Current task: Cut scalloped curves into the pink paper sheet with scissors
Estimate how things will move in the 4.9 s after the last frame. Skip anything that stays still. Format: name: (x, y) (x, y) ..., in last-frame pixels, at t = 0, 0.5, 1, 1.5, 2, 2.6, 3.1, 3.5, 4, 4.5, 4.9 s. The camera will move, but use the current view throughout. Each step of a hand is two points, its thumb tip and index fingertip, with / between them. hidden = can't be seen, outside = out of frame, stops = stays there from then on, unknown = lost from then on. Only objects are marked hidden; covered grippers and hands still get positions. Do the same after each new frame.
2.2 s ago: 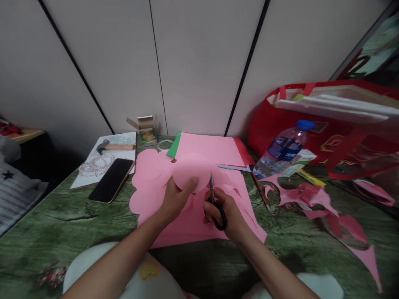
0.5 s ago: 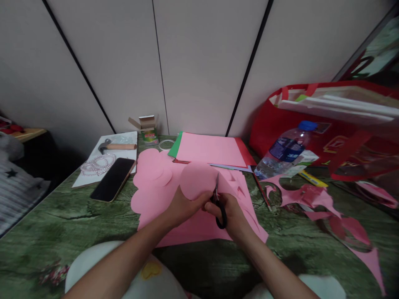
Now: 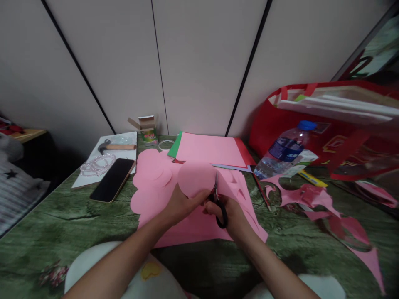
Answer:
black-handled scissors: (217, 199) (217, 199) (218, 199) (217, 199) (217, 199) (218, 198) (218, 198) (218, 199) (218, 199) (219, 199) (225, 194)
pink paper circle: (197, 180) (196, 177) (196, 176) (197, 181) (197, 181) (197, 179) (197, 176) (197, 174) (197, 172) (196, 172) (195, 169)
left hand: (208, 191)/(206, 194) (206, 189)/(206, 188) (204, 187)/(201, 190) (208, 192)/(207, 187) (208, 192)/(207, 190) (207, 191)/(204, 191) (205, 189)/(203, 191) (204, 188)/(201, 191) (203, 186)/(200, 189) (203, 185)/(199, 189) (201, 181)/(196, 195)
right hand: (202, 206)/(206, 204) (208, 205)/(208, 202) (205, 204)/(208, 198) (203, 204)/(213, 197) (202, 204)/(211, 196) (203, 204)/(212, 198) (204, 203)/(213, 200) (205, 202)/(209, 193) (205, 200)/(209, 191) (205, 199)/(208, 190) (214, 187)/(214, 188)

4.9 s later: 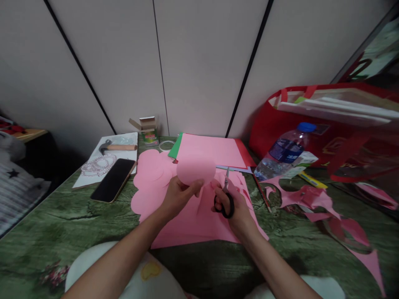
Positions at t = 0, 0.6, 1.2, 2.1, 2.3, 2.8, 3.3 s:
pink paper circle: (196, 169) (196, 169) (202, 177) stops
left hand: (202, 182)/(197, 195) (201, 182)/(198, 198) (206, 190)/(203, 203) stops
right hand: (215, 188)/(215, 189) (219, 192)/(211, 187) (208, 200)/(208, 194) (208, 202)/(211, 196) stops

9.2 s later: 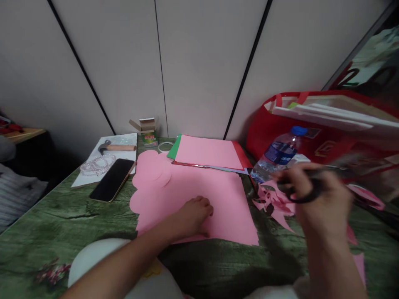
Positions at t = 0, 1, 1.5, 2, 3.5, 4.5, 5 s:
black-handled scissors: (309, 179) (252, 179) (334, 191) (252, 185) (224, 202) (222, 201) (226, 201)
large pink paper sheet: (199, 199) (194, 197) hidden hidden (195, 166) hidden hidden
left hand: (209, 240)/(212, 221) outside/(250, 276) unknown
right hand: (291, 173)/(290, 174) (252, 174)/(242, 174) (357, 170)/(329, 169) (242, 178)/(241, 175) (207, 201)/(211, 196) (209, 198)/(211, 194) (210, 197)/(212, 192)

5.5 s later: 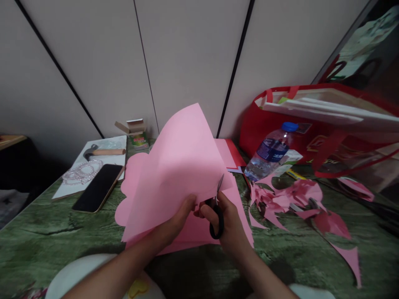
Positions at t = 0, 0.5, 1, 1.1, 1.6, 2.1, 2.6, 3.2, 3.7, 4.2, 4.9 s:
large pink paper sheet: (181, 171) (180, 170) (182, 171) (182, 171) (182, 170) (183, 170) (179, 173) (176, 179) stops
left hand: (193, 195)/(194, 211) (193, 195)/(195, 213) (194, 197)/(194, 213) (194, 197)/(196, 211) (197, 197)/(202, 214) (195, 197)/(195, 213) (194, 198)/(198, 216) (193, 198)/(198, 195) (195, 198)/(200, 199) (194, 198)/(194, 212) (192, 198)/(193, 198)
right hand: (200, 204)/(203, 203) (201, 203)/(204, 204) (202, 203)/(205, 198) (203, 204)/(204, 195) (203, 202)/(205, 199) (203, 201)/(205, 201) (199, 205)/(203, 203) (197, 208)/(201, 199) (197, 207)/(200, 199) (198, 205)/(202, 203) (195, 214)/(203, 198)

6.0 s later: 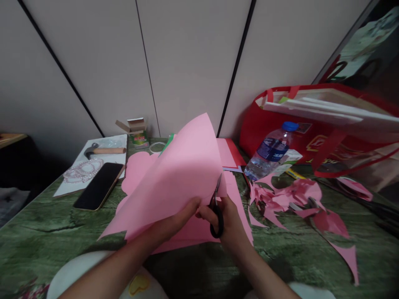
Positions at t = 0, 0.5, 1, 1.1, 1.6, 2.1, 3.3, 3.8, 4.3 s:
left hand: (196, 197)/(201, 208) (197, 199)/(199, 218) (195, 197)/(195, 212) (196, 198)/(197, 211) (196, 199)/(195, 189) (197, 198)/(198, 192) (197, 198)/(200, 212) (197, 198)/(197, 216) (197, 197)/(199, 212)
right hand: (197, 204)/(203, 200) (200, 203)/(205, 197) (196, 207)/(205, 201) (196, 208)/(205, 200) (196, 210)/(205, 196) (196, 207)/(204, 194) (197, 204)/(206, 193) stops

